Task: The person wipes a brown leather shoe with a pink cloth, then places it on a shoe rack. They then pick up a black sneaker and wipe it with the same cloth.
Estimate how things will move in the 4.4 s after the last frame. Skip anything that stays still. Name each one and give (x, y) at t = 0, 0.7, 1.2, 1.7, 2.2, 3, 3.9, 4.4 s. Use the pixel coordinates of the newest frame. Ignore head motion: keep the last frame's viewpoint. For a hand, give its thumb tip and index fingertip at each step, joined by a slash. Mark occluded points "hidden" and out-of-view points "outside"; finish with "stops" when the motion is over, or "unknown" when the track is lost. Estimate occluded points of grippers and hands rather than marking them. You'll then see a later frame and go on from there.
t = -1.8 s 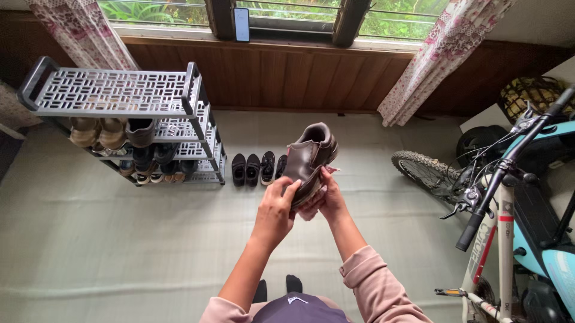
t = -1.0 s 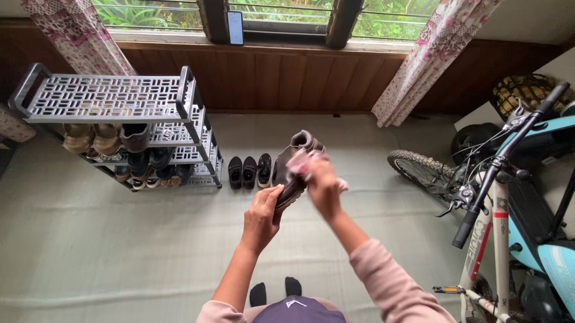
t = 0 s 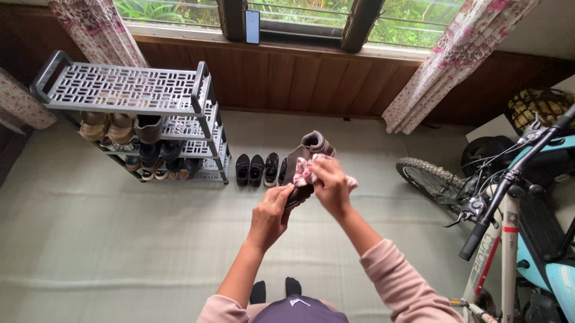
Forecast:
brown leather shoe: (297, 168) (296, 163) (302, 164) (300, 163) (304, 168) (293, 170) (273, 182) (268, 192)
pink cloth: (308, 170) (309, 162) (328, 153) (319, 155) (334, 145) (316, 164) (308, 168) (320, 191)
left hand: (287, 206)/(291, 184) (286, 202)/(288, 181) (287, 202)/(289, 182) (285, 201)/(285, 180) (285, 208)/(287, 188) (289, 208)/(280, 176) (290, 191)/(295, 176) (290, 196)/(297, 187)
right hand: (320, 171)/(312, 161) (313, 173)/(313, 157) (329, 160)/(324, 148) (327, 161)/(320, 146) (333, 152)/(326, 141) (318, 171)/(310, 159) (312, 166)/(314, 154) (314, 175)/(306, 163)

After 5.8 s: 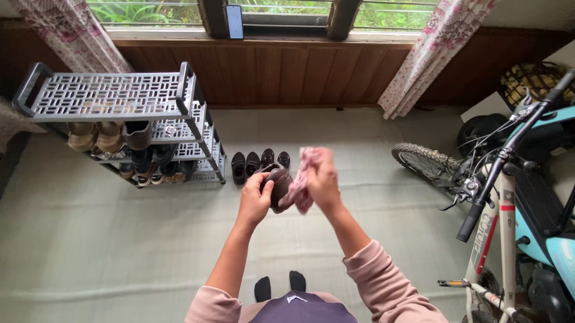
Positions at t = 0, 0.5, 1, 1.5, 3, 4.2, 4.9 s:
brown leather shoe: (278, 186) (265, 177) (266, 194) (268, 184) (269, 180) (273, 184) (269, 197)
pink cloth: (301, 179) (284, 173) (278, 178) (290, 176) (295, 168) (296, 173) (285, 189)
left hand: (271, 181)/(271, 175) (271, 183)/(272, 177) (267, 177)/(267, 175) (265, 177)/(263, 181) (242, 172)/(240, 184) (262, 169)/(262, 166) (263, 185)/(252, 195)
right hand: (312, 164)/(310, 152) (287, 180)/(281, 167) (287, 188)/(281, 170) (290, 196)/(283, 178) (301, 187)/(297, 168) (307, 181)/(294, 167) (287, 208)/(285, 191)

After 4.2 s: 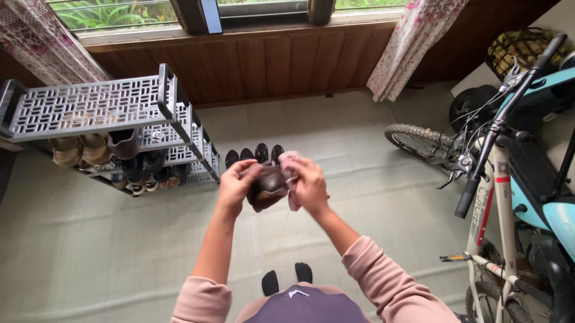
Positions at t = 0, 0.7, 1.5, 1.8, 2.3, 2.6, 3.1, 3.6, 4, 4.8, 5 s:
brown leather shoe: (268, 185) (265, 198) (268, 197) (275, 197) (277, 177) (277, 182) (274, 179) (273, 179) (275, 167) (273, 164) (277, 154)
pink cloth: (290, 172) (281, 189) (295, 181) (302, 167) (331, 159) (321, 157) (301, 166) (293, 165) (293, 162) (293, 153) (299, 135)
left hand: (256, 171)/(255, 167) (258, 187)/(248, 198) (250, 204)/(243, 212) (256, 219)/(249, 226) (243, 190)/(217, 177) (244, 213)/(241, 192) (250, 215)/(245, 197) (255, 213)/(248, 195) (256, 205)/(247, 186) (260, 202)/(249, 185) (259, 195)/(249, 175)
right hand: (301, 179)/(287, 167) (284, 208)/(281, 191) (300, 190)/(292, 178) (304, 167)/(308, 158) (317, 159)/(321, 155) (312, 161)/(322, 151) (302, 182)/(293, 173) (295, 175)/(286, 163) (294, 171)/(283, 161) (289, 164)/(278, 156) (296, 151)/(285, 141)

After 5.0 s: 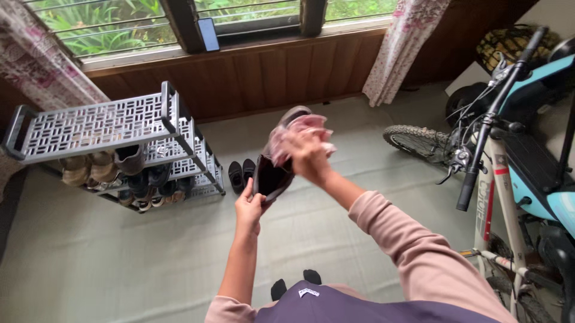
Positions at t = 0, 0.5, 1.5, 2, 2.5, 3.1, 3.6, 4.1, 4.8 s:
brown leather shoe: (279, 156) (272, 144) (277, 162) (277, 163) (274, 164) (275, 167) (278, 168) (282, 168) (284, 168)
pink cloth: (299, 136) (295, 125) (295, 145) (301, 143) (297, 145) (297, 140) (302, 134) (305, 134) (310, 141)
left hand: (262, 197)/(252, 178) (257, 188)/(245, 171) (263, 203)/(252, 185) (263, 207)/(253, 190) (263, 208)/(252, 191) (263, 209)/(251, 193) (265, 208)/(252, 188) (266, 210)/(254, 192) (266, 210)/(256, 193)
right hand: (297, 152)/(286, 142) (288, 148)/(277, 140) (293, 162)/(281, 155) (301, 155)/(292, 144) (293, 155)/(283, 143) (292, 149)/(282, 140) (300, 145)/(291, 133) (301, 146)/(291, 134) (306, 156)/(299, 143)

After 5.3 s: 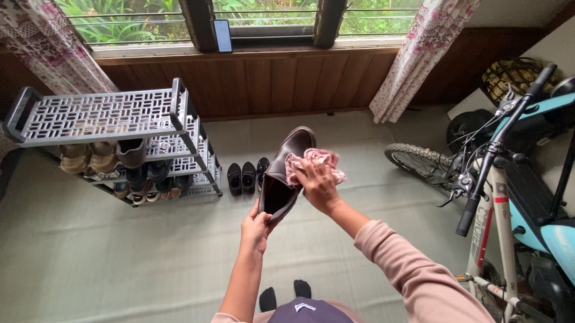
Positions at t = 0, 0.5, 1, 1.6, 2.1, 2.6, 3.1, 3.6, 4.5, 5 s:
brown leather shoe: (285, 173) (285, 171) (279, 165) (276, 166) (278, 168) (279, 167) (275, 160) (278, 162) (277, 161) (274, 159)
pink cloth: (312, 165) (311, 159) (299, 160) (297, 152) (291, 152) (305, 130) (302, 149) (300, 149) (301, 141) (298, 144)
left hand: (269, 216)/(262, 198) (268, 215)/(261, 197) (263, 211)/(255, 193) (263, 212)/(255, 193) (264, 211)/(255, 193) (261, 213)/(250, 192) (265, 210)/(257, 191) (265, 212)/(260, 190) (268, 212)/(269, 191) (270, 211)/(271, 191)
right hand: (306, 172)/(297, 162) (306, 175)/(297, 160) (291, 174)/(282, 167) (286, 167)/(278, 159) (282, 168)/(272, 161) (298, 140)/(289, 130) (311, 152)/(303, 133) (310, 155)/(301, 139) (311, 151)/(305, 130) (305, 156)/(300, 134)

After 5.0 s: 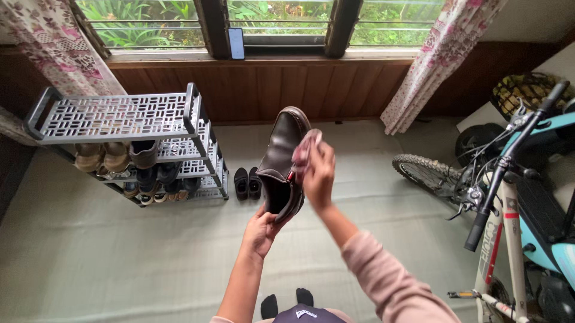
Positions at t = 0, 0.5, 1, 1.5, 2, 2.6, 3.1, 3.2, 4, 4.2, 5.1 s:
brown leather shoe: (282, 165) (279, 166) (273, 175) (275, 185) (284, 193) (285, 181) (288, 183) (287, 181) (285, 208) (286, 203) (283, 166)
pink cloth: (306, 152) (300, 156) (310, 135) (308, 146) (307, 164) (304, 162) (314, 147) (316, 145) (291, 170) (294, 174) (294, 149)
left hand: (275, 217)/(278, 197) (273, 217)/(273, 197) (257, 218)/(242, 198) (264, 223)/(251, 201) (272, 226)/(261, 206) (271, 227)/(261, 207) (268, 230)/(263, 208) (269, 229)/(261, 208) (279, 190)/(274, 169) (272, 189)/(269, 170) (263, 171)/(253, 154)
right hand: (313, 164)/(310, 142) (307, 170)/(303, 150) (316, 145)/(311, 127) (290, 156)/(289, 152) (286, 180)/(282, 171) (299, 175)/(289, 165) (321, 156)/(317, 139) (314, 148)/(319, 130) (295, 185)/(292, 164) (299, 168)/(298, 160) (291, 160)/(286, 143)

